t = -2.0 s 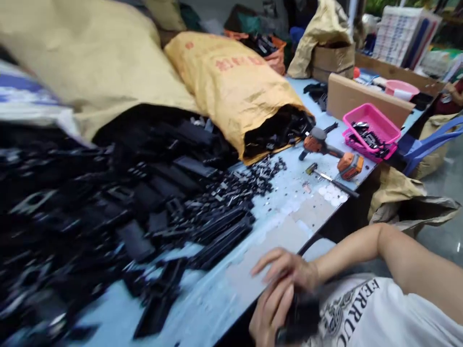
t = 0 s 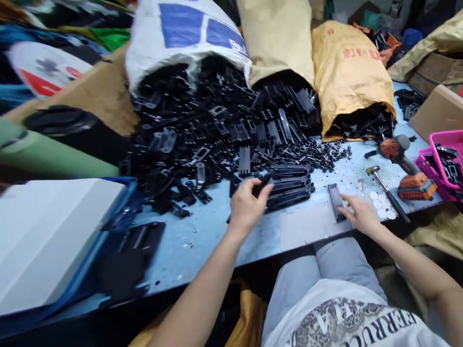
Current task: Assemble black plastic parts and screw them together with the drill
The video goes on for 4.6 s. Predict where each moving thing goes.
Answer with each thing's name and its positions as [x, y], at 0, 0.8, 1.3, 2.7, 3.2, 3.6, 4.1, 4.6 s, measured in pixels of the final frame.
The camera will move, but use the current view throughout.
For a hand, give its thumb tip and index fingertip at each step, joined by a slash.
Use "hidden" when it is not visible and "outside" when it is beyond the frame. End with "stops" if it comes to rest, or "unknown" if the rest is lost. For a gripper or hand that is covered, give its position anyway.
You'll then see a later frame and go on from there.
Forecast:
black slotted plastic plate: [336, 202] [341, 209] [342, 207] [313, 222] [321, 224] [321, 212] [316, 212] [328, 220]
small black plastic bracket: [262, 184] [323, 209] [332, 203] [297, 230] hidden hidden hidden hidden
long black plastic arm: hidden hidden hidden hidden [347, 153] [354, 188] [337, 235] [325, 269]
left hand: [265, 187]/[259, 184] [325, 211]/[321, 204] [331, 211]/[331, 197] [297, 235]/[300, 222] [316, 230]/[326, 218] [317, 216]/[320, 209] [326, 219]/[334, 209] [329, 224]/[329, 216]
right hand: [341, 210]/[339, 198] [337, 201]/[329, 186] [336, 214]/[330, 195] [343, 126]/[343, 127] [350, 161]/[351, 158] [360, 204]/[358, 200] [341, 253]/[337, 237] [329, 279]/[327, 271]

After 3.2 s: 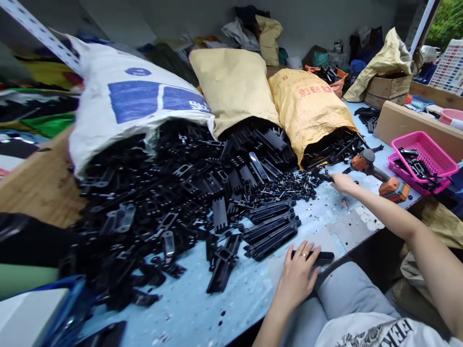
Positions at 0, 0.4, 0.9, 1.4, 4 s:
black slotted plastic plate: [317, 257] [314, 245] [304, 248] [320, 250] [312, 239]
long black plastic arm: [327, 177] [341, 210] [339, 265] [335, 309] [336, 220]
left hand: [313, 266]/[321, 249] [311, 250]/[314, 242] [319, 251]/[325, 238] [324, 256]/[323, 246] [319, 243]/[319, 234]
right hand: [332, 184]/[332, 180] [350, 224]/[348, 220] [343, 283]/[336, 266] [338, 317]/[336, 309] [336, 225]/[342, 220]

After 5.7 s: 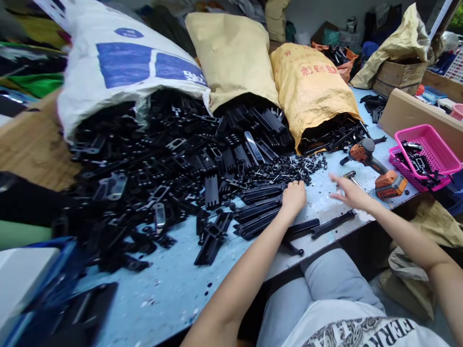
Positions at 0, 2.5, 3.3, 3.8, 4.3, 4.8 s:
right hand: [332, 193]/[329, 175] [322, 175]/[320, 177] outside [320, 215]/[321, 215] [322, 221]/[320, 222] [326, 235]/[317, 220]

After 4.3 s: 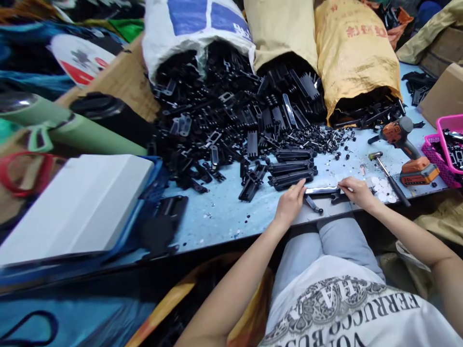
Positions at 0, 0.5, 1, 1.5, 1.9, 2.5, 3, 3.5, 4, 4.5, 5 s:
black slotted plastic plate: [320, 191] [322, 193] [320, 194] [320, 193] [319, 195] [322, 193] [314, 212] [311, 292] [301, 207] [313, 302] [327, 260]
long black plastic arm: [347, 197] [354, 193] [348, 194] [353, 192] [353, 194] [347, 195] [340, 215] [352, 288] [326, 206] [348, 297] [336, 270]
left hand: [306, 189]/[307, 180] [334, 203]/[331, 189] [339, 202]/[334, 189] [326, 201]/[320, 200] [314, 206]/[311, 213] [327, 205]/[329, 191] [320, 213]/[310, 216] [301, 293]/[311, 291] [309, 202]/[300, 214] [293, 307]/[304, 289] unknown
right hand: [341, 187]/[338, 188] [342, 201]/[336, 185] [343, 199]/[336, 187] [330, 196]/[324, 185] [305, 202]/[300, 192] [347, 201]/[354, 187] [345, 222]/[354, 210] [361, 305]/[355, 269] [329, 208]/[340, 202] [362, 316]/[358, 261] [329, 241]/[303, 220]

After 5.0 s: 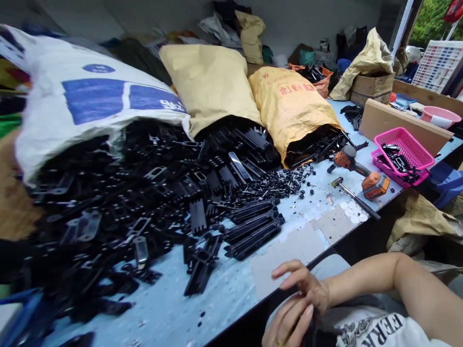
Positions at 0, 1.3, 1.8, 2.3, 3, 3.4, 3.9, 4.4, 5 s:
black slotted plastic plate: [311, 328] [258, 249] stops
black slotted plastic plate: hidden hidden [251, 151] [284, 218] [313, 245] [319, 228] [312, 232] [302, 256] [288, 252]
small black plastic bracket: hidden hidden hidden [229, 242] [280, 237] [307, 234] [301, 233] hidden hidden
right hand: [309, 301]/[277, 288] [235, 176]/[235, 160] [250, 152]/[249, 154] [282, 217]/[285, 208] [306, 230]/[296, 221] [316, 238]/[305, 220] [309, 240]/[299, 220] [293, 196]/[292, 190] [302, 165]/[299, 164]

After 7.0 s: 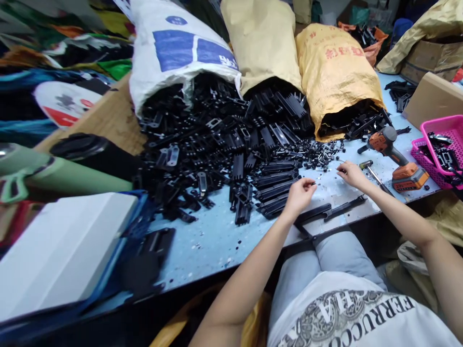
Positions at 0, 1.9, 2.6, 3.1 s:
left hand: [315, 186]/[315, 183] [312, 127]/[301, 125] [313, 235]/[309, 243] [314, 232]/[313, 225]

